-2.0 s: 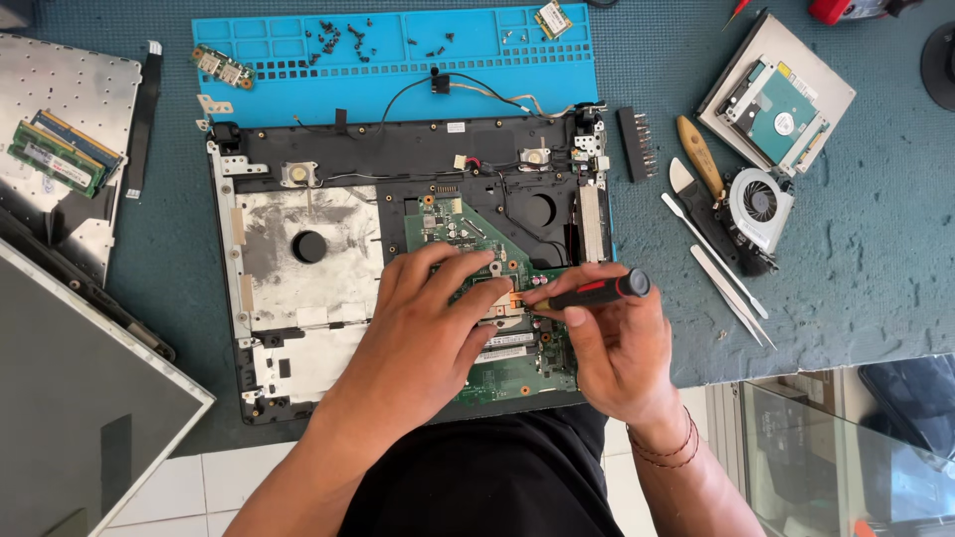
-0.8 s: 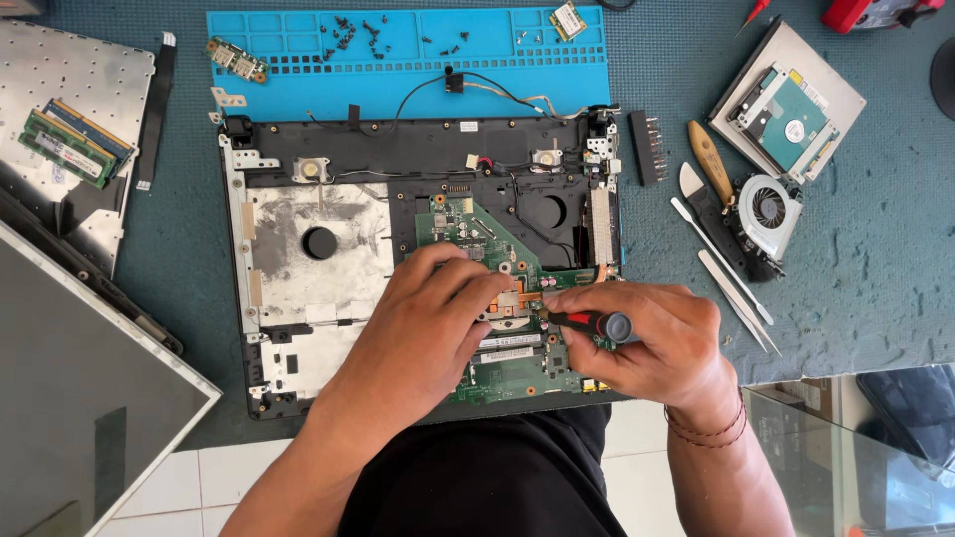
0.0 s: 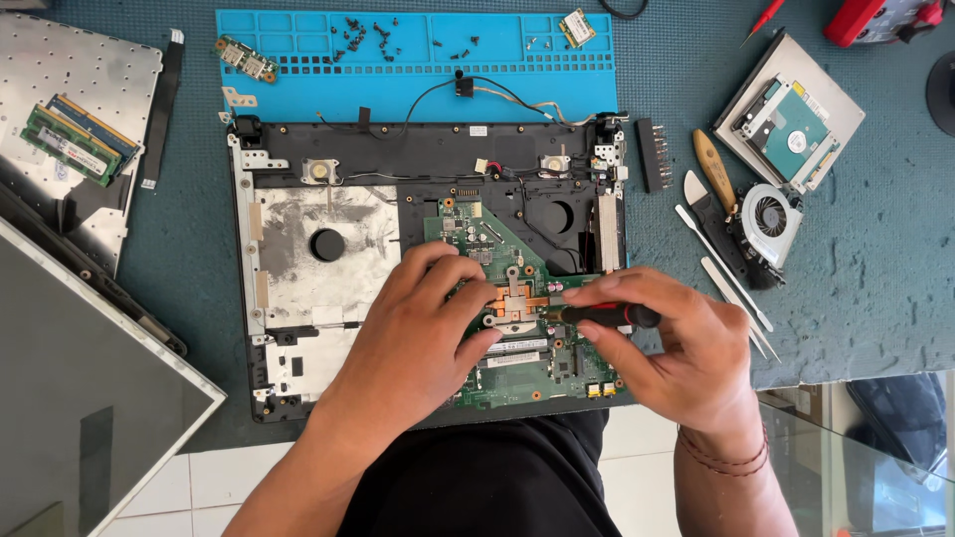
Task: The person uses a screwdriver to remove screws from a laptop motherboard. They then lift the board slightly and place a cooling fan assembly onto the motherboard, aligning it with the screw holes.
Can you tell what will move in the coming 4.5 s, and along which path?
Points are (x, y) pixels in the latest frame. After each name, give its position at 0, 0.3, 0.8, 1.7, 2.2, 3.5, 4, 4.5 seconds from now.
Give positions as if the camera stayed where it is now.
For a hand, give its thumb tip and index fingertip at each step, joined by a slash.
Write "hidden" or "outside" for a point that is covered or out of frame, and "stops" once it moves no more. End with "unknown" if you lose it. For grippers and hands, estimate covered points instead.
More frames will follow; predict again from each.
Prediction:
black and red screwdriver: (597, 315) (589, 312) (592, 314) (558, 326) (564, 324) (507, 321) stops
left hand: (498, 333)/(490, 297) (500, 332)/(481, 308) (499, 329)/(477, 318) (496, 328)/(475, 315) (485, 325)/(475, 320) (483, 325)/(476, 319) (479, 324)/(479, 317) (480, 324)/(483, 316)
right hand: (581, 326)/(605, 292) (574, 329)/(599, 281) (558, 316)/(601, 309) (584, 346)/(557, 334) (583, 328)/(578, 325) (521, 318)/(522, 303) (521, 318)/(519, 301) (515, 322)/(514, 315)

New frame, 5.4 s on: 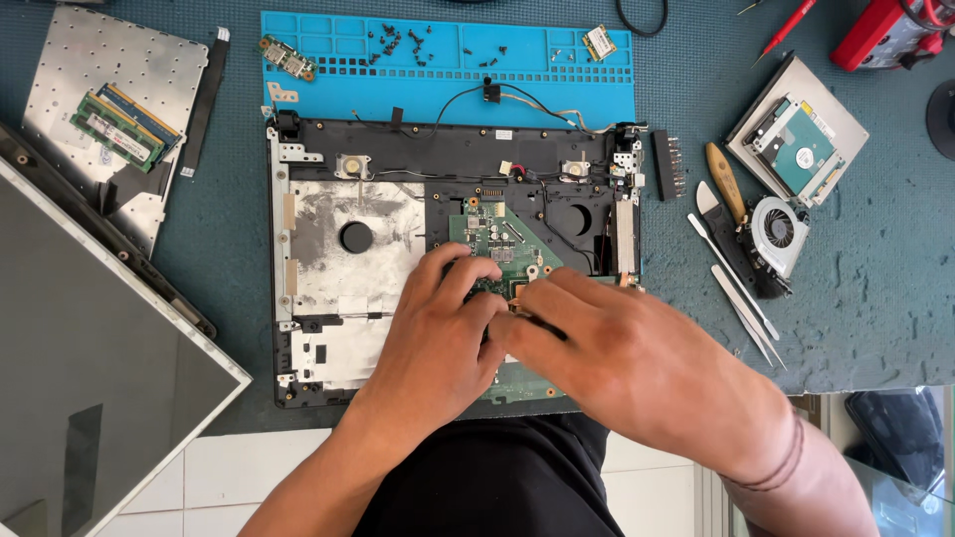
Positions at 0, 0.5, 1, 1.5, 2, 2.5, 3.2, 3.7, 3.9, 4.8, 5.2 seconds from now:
black and red screwdriver: (537, 322) (525, 312) (605, 257) (599, 245) (601, 246) (598, 247) (563, 261) (561, 262) (567, 262) (597, 275) (554, 301)
left hand: (491, 318)/(495, 312) (506, 323)/(494, 314) (523, 332)/(501, 301) (547, 324)/(525, 271) (544, 325)/(529, 269) (543, 324)/(534, 265) (541, 326)/(527, 271) (544, 326)/(525, 261) (545, 328)/(528, 267) (529, 329)/(521, 271) (519, 341)/(517, 305)
right hand: (530, 333)/(508, 336) (507, 323)/(558, 324) (613, 237)/(618, 225) (590, 230)/(593, 210) (598, 232)/(595, 215) (587, 238)/(587, 217) (558, 268)/(581, 261) (557, 264)/(591, 259) (562, 276)/(576, 248) (592, 266)/(596, 251) (548, 294)/(544, 285)

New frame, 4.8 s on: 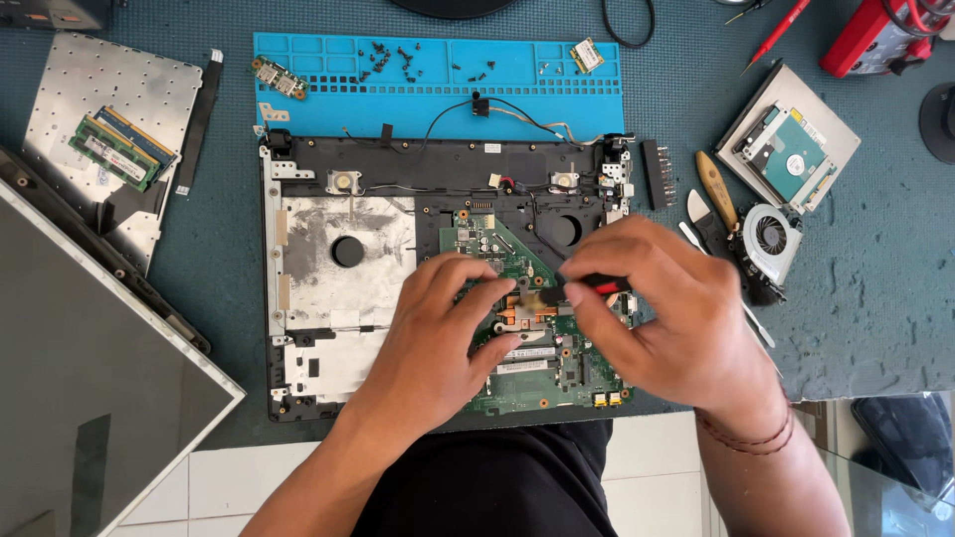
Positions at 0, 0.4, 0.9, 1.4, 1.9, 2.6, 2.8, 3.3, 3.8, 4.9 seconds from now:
black and red screwdriver: (576, 289) (535, 315) (535, 318) (531, 338) (536, 327) (531, 332) (643, 306) (670, 300) (657, 302) (658, 301)
left hand: (517, 341)/(509, 283) (507, 353)/(505, 317) (504, 348)/(506, 316) (495, 340)/(507, 312) (495, 338)/(502, 321) (498, 340)/(503, 314) (503, 338)/(509, 307) (530, 343)/(526, 307) (531, 340)/(538, 291) (512, 343)/(519, 300)
right hand: (571, 281)/(574, 265) (530, 309)/(525, 299) (531, 305)/(524, 299) (522, 328)/(511, 340) (497, 366)/(507, 332) (547, 337)/(520, 303) (643, 309)/(668, 254) (613, 322)/(610, 295) (610, 317)/(602, 301) (612, 313)/(603, 298)

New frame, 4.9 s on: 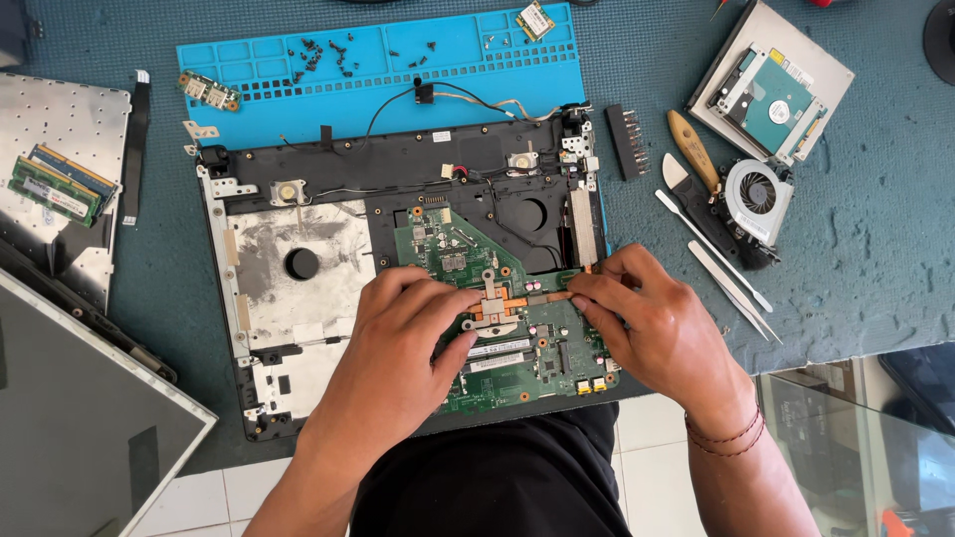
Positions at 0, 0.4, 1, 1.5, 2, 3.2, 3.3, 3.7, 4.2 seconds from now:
black and red screwdriver: (627, 280) (627, 280) hidden hidden hidden (683, 270) (673, 259) (632, 224) (631, 221)
left hand: (478, 340)/(480, 294) (469, 338)/(476, 296) (470, 338)/(474, 292) (472, 337)/(475, 296) (472, 336)/(469, 303) (512, 337)/(504, 295) (541, 334)/(531, 284) (559, 323)/(551, 279) (542, 324)/(535, 276)
right hand: (580, 298)/(569, 283) (579, 297)/(569, 283) (580, 296)/(567, 285) (580, 294)/(569, 286) (579, 294)/(570, 283) (653, 259)/(645, 220) (638, 248)/(629, 210) (596, 230)/(588, 181) (595, 230)/(589, 184)

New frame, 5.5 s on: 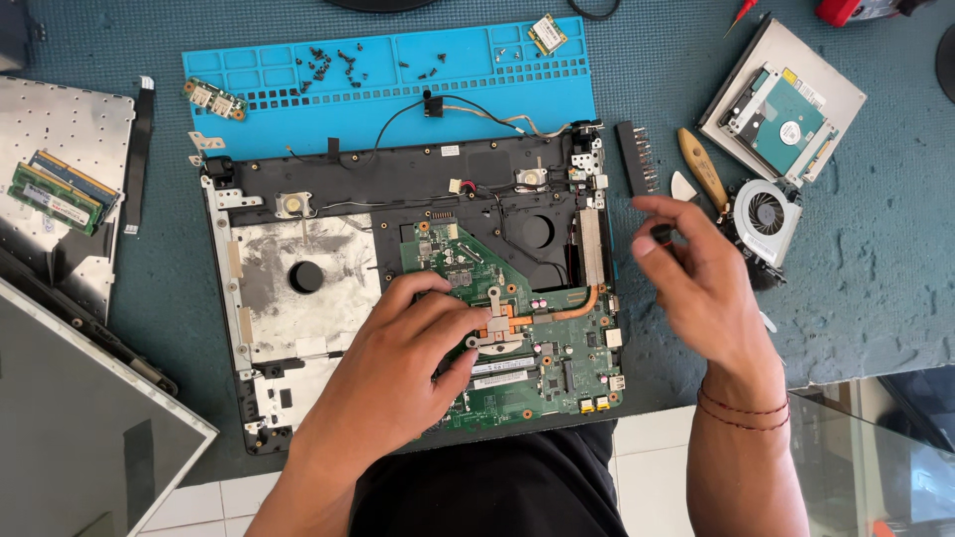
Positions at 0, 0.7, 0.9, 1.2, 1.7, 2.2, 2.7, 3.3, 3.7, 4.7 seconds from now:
black and red screwdriver: (664, 239) (661, 289) (639, 288) (631, 293) (625, 295) (633, 302) (639, 384) (587, 341) (579, 339) (640, 328)
left hand: (474, 348)/(489, 316) (461, 355)/(456, 334) (467, 356)/(463, 337) (467, 356)/(463, 340) (458, 351)/(462, 355) (459, 359)/(459, 351) (470, 368)/(471, 349) (475, 359)/(475, 347) (474, 359)/(475, 341) (496, 351)/(490, 325)
right hand: (644, 242)/(632, 207) (606, 287)/(617, 247) (586, 299)/(598, 239) (587, 303)/(590, 247) (585, 306)/(590, 247) (588, 311)/(599, 254) (607, 392)/(620, 328) (558, 339)/(569, 297) (547, 345)/(556, 299) (652, 349)/(658, 312)

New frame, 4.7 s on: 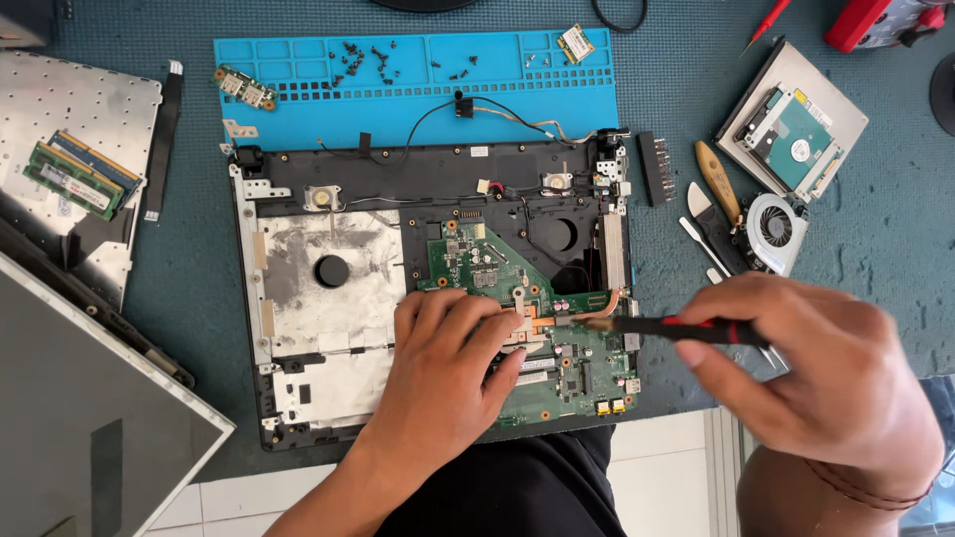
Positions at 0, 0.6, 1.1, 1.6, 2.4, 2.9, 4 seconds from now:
black and red screwdriver: (675, 328) (697, 318) (646, 303) (613, 325) (701, 310) (710, 307) (697, 296)
left hand: (522, 349)/(518, 324) (522, 342)/(521, 328) (537, 340)/(540, 322) (529, 355)/(535, 331) (515, 350)/(508, 328) (533, 346)/(528, 324) (536, 338)/(548, 318)
right hand: (687, 349)/(693, 314) (716, 321)/(722, 305) (656, 304)/(661, 293) (619, 322)/(628, 312) (708, 300)/(720, 292) (712, 292)/(735, 296) (700, 281)/(719, 282)

